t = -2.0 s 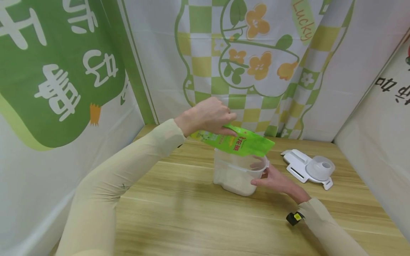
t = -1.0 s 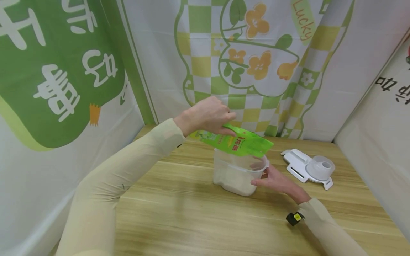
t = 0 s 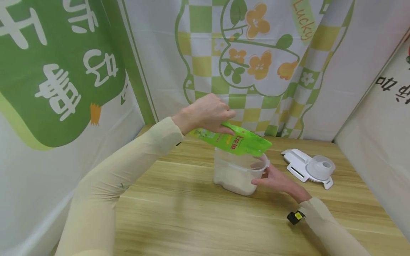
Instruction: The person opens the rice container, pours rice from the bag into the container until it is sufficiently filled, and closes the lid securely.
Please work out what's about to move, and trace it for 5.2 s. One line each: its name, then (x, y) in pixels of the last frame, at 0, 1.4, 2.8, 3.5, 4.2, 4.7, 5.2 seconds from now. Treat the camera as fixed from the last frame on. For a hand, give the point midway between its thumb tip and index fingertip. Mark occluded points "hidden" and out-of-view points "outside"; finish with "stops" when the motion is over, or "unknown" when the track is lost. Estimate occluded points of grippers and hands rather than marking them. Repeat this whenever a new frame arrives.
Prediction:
green rice bag: (231, 139) (234, 143) (234, 145) (225, 138) (224, 140) (221, 139) (217, 141)
left hand: (221, 128) (226, 132) (226, 134) (215, 127) (211, 131) (204, 132) (201, 135)

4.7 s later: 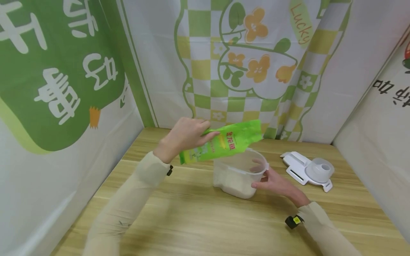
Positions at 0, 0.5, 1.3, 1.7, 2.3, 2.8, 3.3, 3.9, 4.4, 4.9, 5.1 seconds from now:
green rice bag: (220, 142) (217, 144) (204, 141) (199, 143) (193, 145) (187, 148) (181, 154) (178, 160) (176, 163) stops
left hand: (204, 135) (200, 137) (189, 136) (184, 138) (179, 139) (174, 143) (168, 146) (165, 150) (163, 158) stops

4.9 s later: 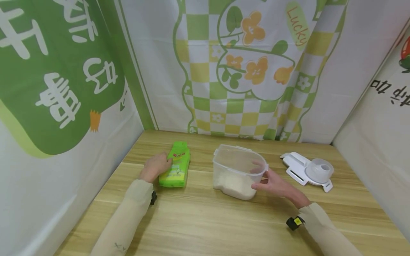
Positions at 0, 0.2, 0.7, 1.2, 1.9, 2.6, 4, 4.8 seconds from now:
left hand: (165, 158) (165, 158) (171, 158) (191, 156) (204, 154) (214, 159) (219, 158) (219, 158)
right hand: (245, 172) (245, 172) (246, 172) (248, 172) (254, 168) (268, 158) (291, 154) (300, 158)

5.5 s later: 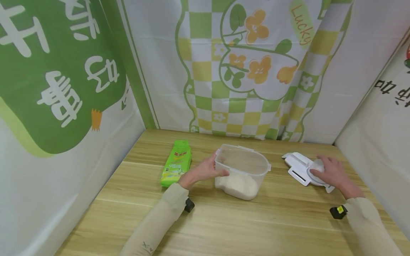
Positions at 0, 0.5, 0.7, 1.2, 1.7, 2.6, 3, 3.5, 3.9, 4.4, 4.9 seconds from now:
white container lid with clear cup: (309, 171) (309, 170) (308, 170) (308, 166) (309, 165) (304, 156) (297, 151) (287, 149) (277, 149) (266, 151) (257, 153)
right hand: (305, 162) (305, 162) (305, 161) (308, 157) (311, 155) (309, 146) (304, 142) (297, 139) (288, 138) (278, 140) (269, 142)

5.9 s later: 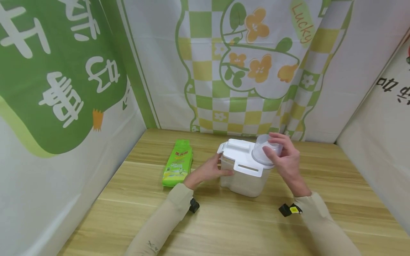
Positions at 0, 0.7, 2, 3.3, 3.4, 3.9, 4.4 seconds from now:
left hand: (227, 160) (227, 162) (219, 156) (225, 150) (226, 150) (230, 155) (231, 157)
right hand: (260, 145) (257, 147) (261, 147) (259, 163) (257, 166) (253, 167) (251, 167)

